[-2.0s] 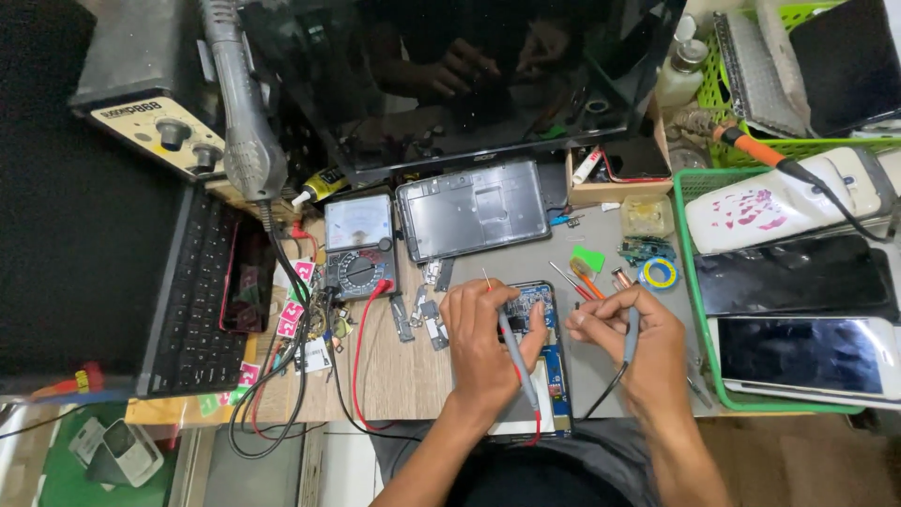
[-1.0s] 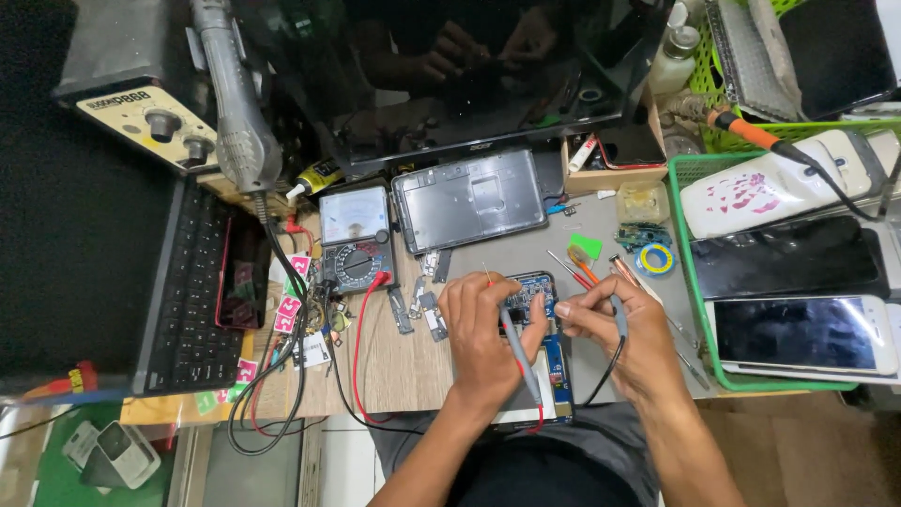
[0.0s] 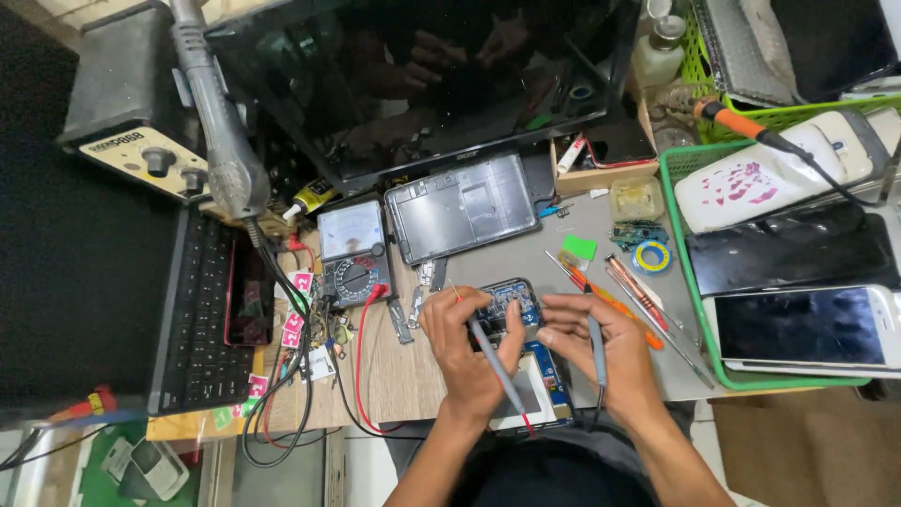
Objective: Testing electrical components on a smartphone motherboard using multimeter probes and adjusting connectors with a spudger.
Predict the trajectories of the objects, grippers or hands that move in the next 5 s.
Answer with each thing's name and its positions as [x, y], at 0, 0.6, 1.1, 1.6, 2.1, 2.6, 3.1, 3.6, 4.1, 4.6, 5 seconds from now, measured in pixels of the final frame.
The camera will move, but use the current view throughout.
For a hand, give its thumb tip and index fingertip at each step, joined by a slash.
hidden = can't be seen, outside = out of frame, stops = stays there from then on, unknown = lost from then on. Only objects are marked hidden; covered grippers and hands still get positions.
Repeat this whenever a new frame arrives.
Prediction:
opened tablet with blue circuit board: [521, 353] [529, 358] [509, 363] [506, 364] [518, 350] [515, 353] [520, 345] [500, 347] stops
gray multimeter probe with red lead: [496, 365] [481, 358] [442, 354] [448, 356] [443, 361] [450, 372] [346, 366] [355, 307] [362, 260] [354, 266] [354, 266]
gray multimeter probe with black lead: [597, 348] [595, 374] [563, 399] [570, 398] [606, 372] [603, 368] [597, 358] [555, 359] [558, 341] [585, 341] [591, 347]
left hand: [512, 305]/[488, 301] [532, 317]/[491, 293] [503, 326]/[467, 291] [506, 320]/[467, 291] [472, 310]/[444, 294] [480, 324]/[442, 303] [345, 335]/[357, 306] [330, 267]/[338, 243] [325, 271]/[342, 214] outside [441, 359]/[393, 330]
right hand: [542, 338]/[545, 296] [539, 362]/[544, 301] [516, 375]/[529, 321] [521, 376]/[533, 316] [553, 349]/[559, 292] [551, 347]/[564, 290] [555, 337]/[572, 286] [534, 339]/[546, 294] [530, 342]/[549, 288] [560, 329]/[562, 297] [616, 351]/[574, 310]

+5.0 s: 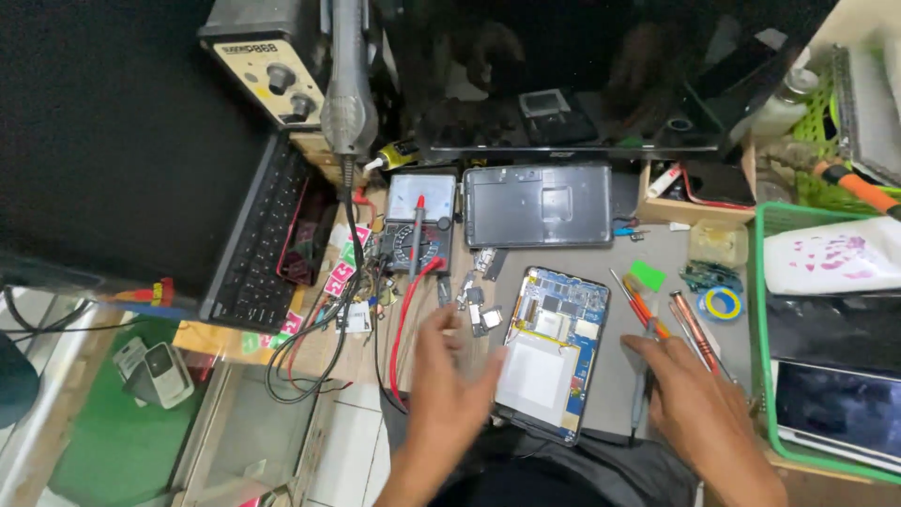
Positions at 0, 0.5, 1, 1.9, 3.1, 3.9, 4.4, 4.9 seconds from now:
opened tablet with blue circuit board: [550, 352] [552, 350] [554, 355] [555, 355] [559, 360] [556, 377] [564, 373] [563, 380]
gray multimeter probe with black lead: [642, 380] [825, 373] stops
orange toothbrush: [659, 327] [663, 334] [669, 328] [668, 302] [713, 303] [686, 339] [701, 322] [712, 331]
left hand: [493, 349]/[449, 308] [621, 369]/[562, 292] [622, 337]/[610, 278] [601, 304]/[609, 303] [617, 345]/[608, 306] [602, 371]/[616, 324] [608, 372]/[624, 326] [610, 375]/[626, 328]
right hand: [663, 391]/[627, 339] [670, 365]/[669, 332] [670, 341]/[675, 319] [681, 317]/[675, 307] [727, 306]/[713, 298] [700, 339]/[688, 328] [709, 337]/[694, 322] [719, 343]/[710, 326]

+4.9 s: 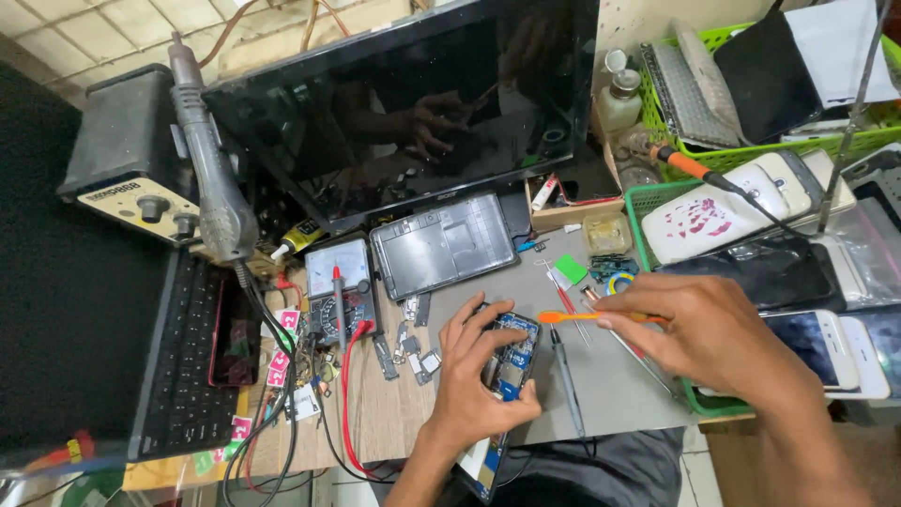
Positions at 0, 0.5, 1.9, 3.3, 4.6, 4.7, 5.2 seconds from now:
opened tablet with blue circuit board: [494, 401] [494, 399] [500, 400] [504, 375] [485, 382] [483, 380] [483, 366]
orange toothbrush: [602, 317] [607, 313] [609, 322] [579, 352] [557, 381] [555, 378] [555, 372]
left hand: [527, 385]/[525, 338] [528, 386]/[526, 339] [532, 387]/[530, 339] [530, 359]/[515, 316] [473, 363]/[474, 362] [470, 372]/[468, 376] [520, 379]/[480, 300]
right hand: [601, 328]/[594, 315] [606, 334]/[602, 323] [610, 336]/[604, 322] [551, 388]/[534, 362] [509, 404]/[512, 350] stops

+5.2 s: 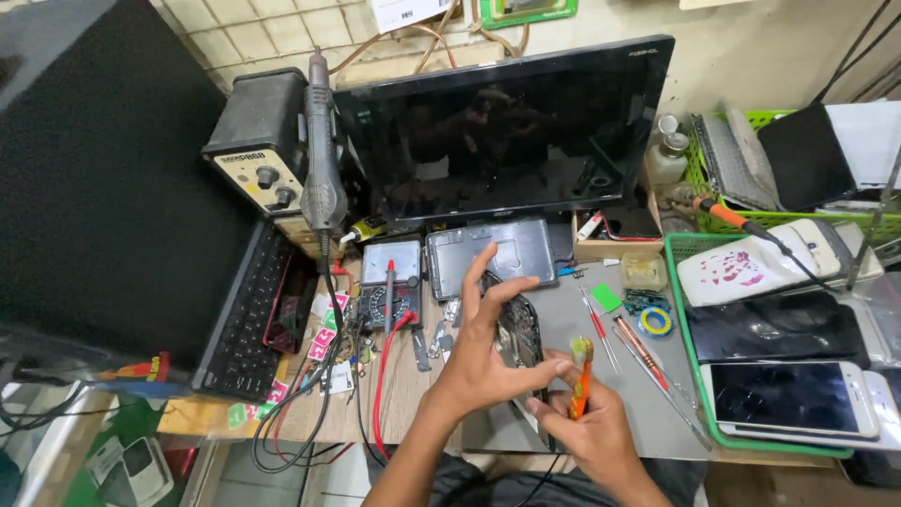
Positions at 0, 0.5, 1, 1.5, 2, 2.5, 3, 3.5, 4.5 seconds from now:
opened tablet with blue circuit board: [521, 358] [525, 353] [478, 389] [461, 417] [466, 412] [467, 407] [461, 401] [455, 396] [466, 389]
orange toothbrush: [581, 383] [653, 320] [629, 337] [578, 372] [593, 357] [575, 375] [585, 353] [605, 351] [627, 373]
left hand: [561, 362]/[537, 287] [550, 334]/[514, 249] [515, 393]/[536, 293] [501, 442]/[539, 343] [502, 435]/[541, 338] [504, 426]/[537, 332] [499, 421]/[532, 322] [491, 411]/[519, 309] [506, 379]/[496, 277]
right hand: [533, 404]/[538, 355] [685, 350]/[658, 298] [683, 346]/[634, 320] [588, 375]/[572, 372] [604, 365]/[589, 355] [589, 372]/[572, 364] [596, 362]/[580, 349] [627, 360]/[606, 339] [574, 424]/[563, 363]

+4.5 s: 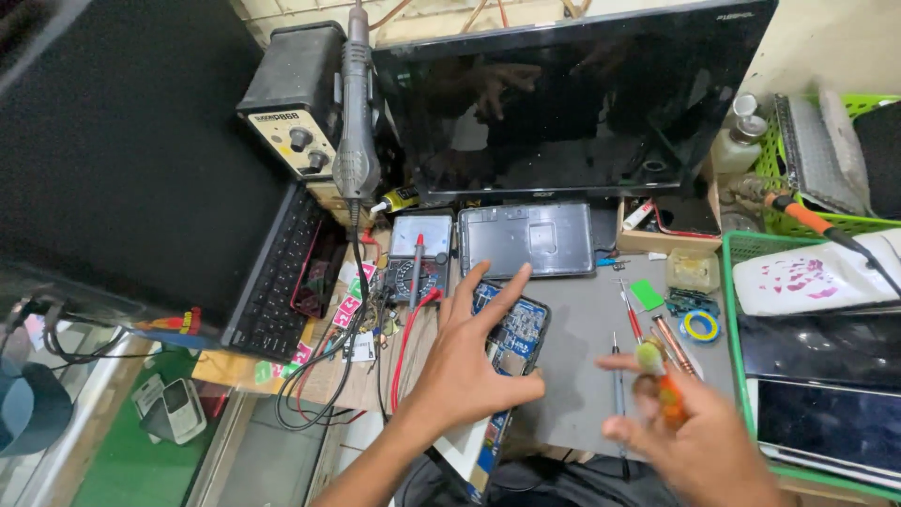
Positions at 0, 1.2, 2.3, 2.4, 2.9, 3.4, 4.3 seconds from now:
orange toothbrush: [666, 387] [599, 373] [623, 346] [617, 362] [610, 362] [590, 338] [585, 365]
left hand: [533, 380]/[533, 270] [533, 356]/[494, 310] [534, 360]/[506, 313] [534, 358]/[506, 314] [533, 356]/[504, 314] [507, 351]/[439, 301] [509, 338]/[466, 297]
right hand: [601, 433]/[595, 367] [617, 386]/[606, 352] [630, 355]/[626, 331] [624, 375]/[614, 348] [621, 369]/[613, 343] [596, 357]/[591, 332] [595, 382]/[587, 356]

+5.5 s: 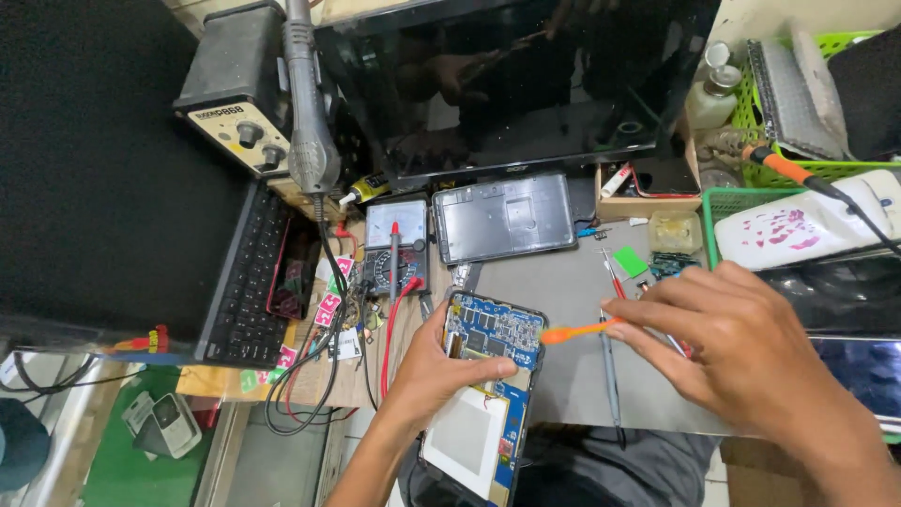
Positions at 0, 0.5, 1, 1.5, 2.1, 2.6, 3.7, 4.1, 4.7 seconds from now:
opened tablet with blue circuit board: [481, 394] [481, 393] [489, 391] [497, 385] [487, 382] [502, 378] [505, 404] stops
orange toothbrush: [602, 327] [616, 297] [625, 306] [578, 325] [594, 323] [637, 351] [659, 335] [648, 348] [623, 344]
left hand: [511, 362]/[470, 298] [513, 363]/[475, 302] [522, 373]/[488, 302] [531, 363]/[488, 298] [520, 363]/[472, 293] [528, 345]/[479, 294] [530, 381]/[502, 322] [533, 384]/[501, 319] [534, 383]/[503, 311]
right hand: [621, 334]/[613, 306] [629, 314]/[628, 287] [644, 314]/[639, 292] [586, 339]/[587, 314] [608, 332]/[606, 309] [589, 367]/[575, 349] [678, 343]/[658, 358] [652, 353]/[657, 342] [628, 350]/[642, 336]

